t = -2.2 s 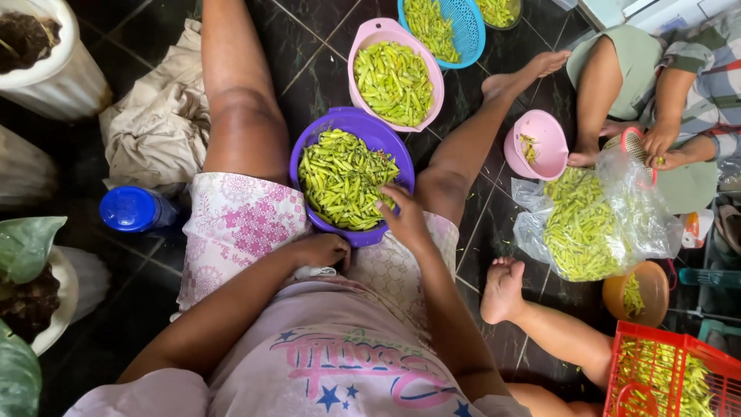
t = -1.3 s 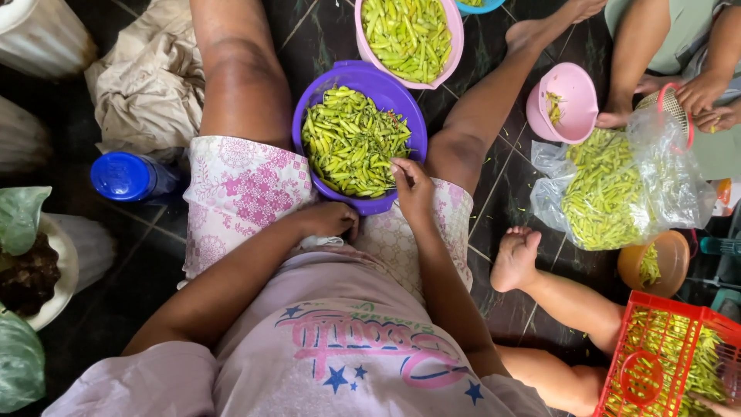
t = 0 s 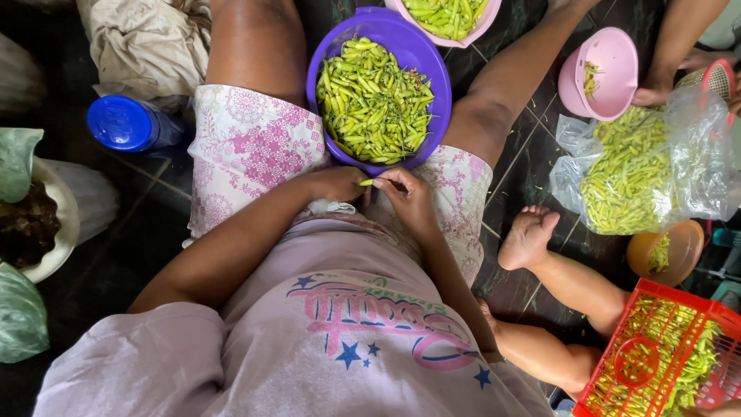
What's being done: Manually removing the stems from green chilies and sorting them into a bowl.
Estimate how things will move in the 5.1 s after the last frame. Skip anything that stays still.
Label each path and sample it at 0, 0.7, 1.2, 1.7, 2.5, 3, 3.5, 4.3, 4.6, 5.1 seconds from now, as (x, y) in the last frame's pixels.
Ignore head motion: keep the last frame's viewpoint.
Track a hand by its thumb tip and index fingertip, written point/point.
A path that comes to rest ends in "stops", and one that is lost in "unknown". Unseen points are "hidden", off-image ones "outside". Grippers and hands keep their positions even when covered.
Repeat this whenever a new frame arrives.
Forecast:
right hand: (377, 182)/(379, 179) (380, 181)/(378, 182) (421, 134)/(418, 130) (411, 154)/(413, 144) (372, 177)/(377, 169) (370, 178)/(375, 172) (393, 168)/(389, 167) (468, 53)/(492, 18) (422, 109)/(417, 86) (409, 141)/(414, 116)

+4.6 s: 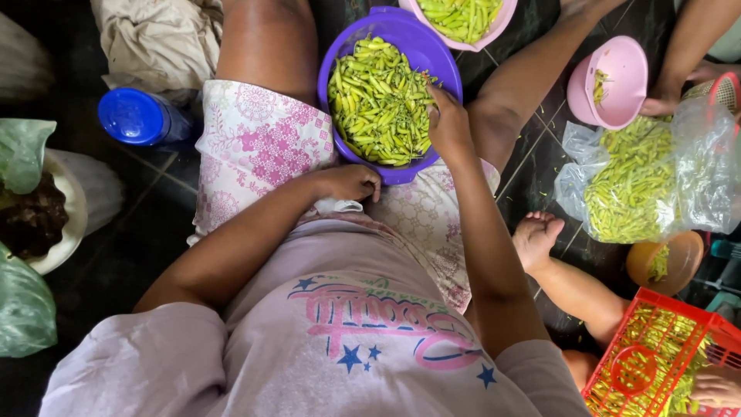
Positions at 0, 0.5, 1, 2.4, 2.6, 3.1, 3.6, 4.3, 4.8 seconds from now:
green chili: hidden hidden hidden hidden hidden (399, 168) (375, 173) stops
right hand: (431, 106)/(426, 83) (415, 139)/(422, 113) (420, 106)/(420, 97) (407, 159)/(404, 152) (415, 136)/(415, 120) (415, 165)/(417, 163) (384, 175)/(387, 172) (417, 144)/(416, 136) (405, 135)/(403, 130)

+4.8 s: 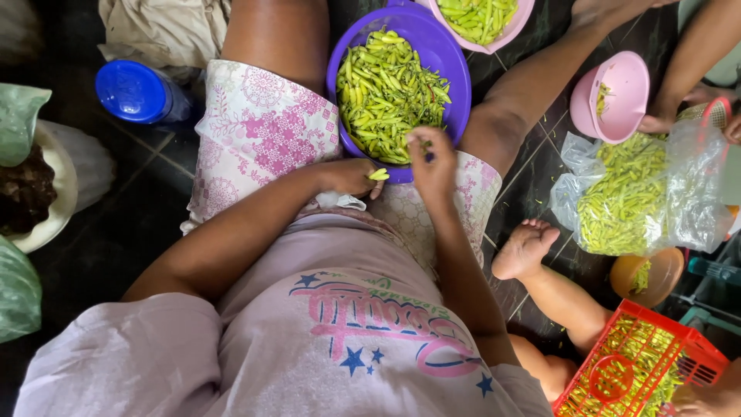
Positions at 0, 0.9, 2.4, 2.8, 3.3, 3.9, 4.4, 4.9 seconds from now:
right hand: (412, 137)/(411, 131) (397, 173)/(403, 153) (429, 141)/(431, 127) (402, 125)/(403, 122) (403, 177)/(406, 176) (402, 178)/(403, 173) (403, 177)/(397, 177) (374, 176)/(381, 158)

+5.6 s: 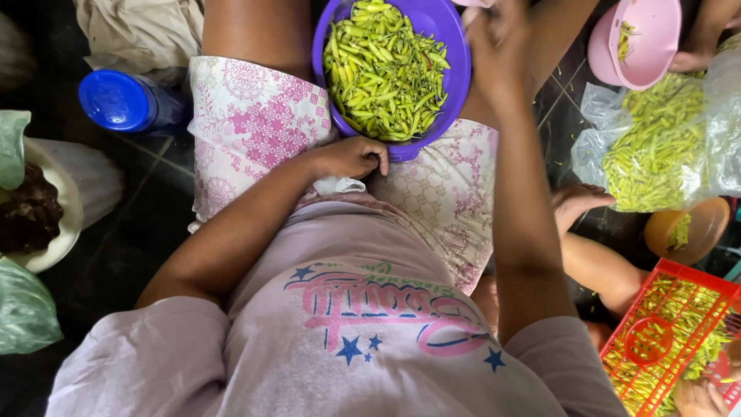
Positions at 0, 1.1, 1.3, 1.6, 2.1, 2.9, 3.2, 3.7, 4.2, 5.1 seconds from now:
green chili: hidden (380, 151) (374, 150) (377, 156) (377, 156) (379, 154) (377, 156) (374, 155) (372, 161) (371, 169)
green chili: hidden hidden hidden hidden hidden hidden (389, 143) (375, 160) (374, 163) (373, 171)
left hand: (370, 165)/(384, 177) (373, 165)/(380, 174) (371, 165)/(377, 174) (373, 165)/(373, 181) (370, 164)/(369, 180) (373, 164)/(372, 179) (373, 165)/(372, 180) (373, 165)/(371, 181) (370, 171)/(368, 190) (364, 176)/(356, 186)
right hand: (473, 19)/outside (381, 157)/(384, 141) (377, 154)/(379, 144) (386, 151)/(390, 147) (391, 144)/(385, 145) (395, 113)/(398, 104) (406, 150)/(398, 147) (384, 166)/(387, 165) (387, 165)/(390, 162) (397, 151)/(391, 146)

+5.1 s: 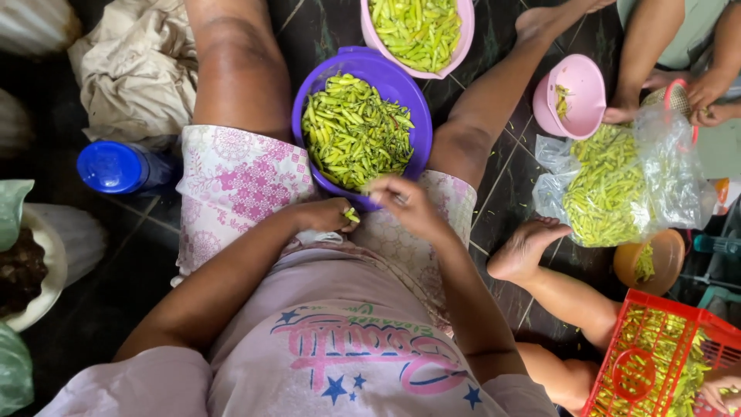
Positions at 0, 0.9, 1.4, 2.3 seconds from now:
green chili: (351, 215) (360, 202) hidden hidden
green chili: (353, 218) (362, 201) hidden hidden
left hand: (344, 222)/(337, 232) (354, 216)/(352, 229) stops
right hand: (371, 198)/(366, 194) (363, 206)/(360, 196) (374, 124)/(368, 109) (362, 203)/(360, 194)

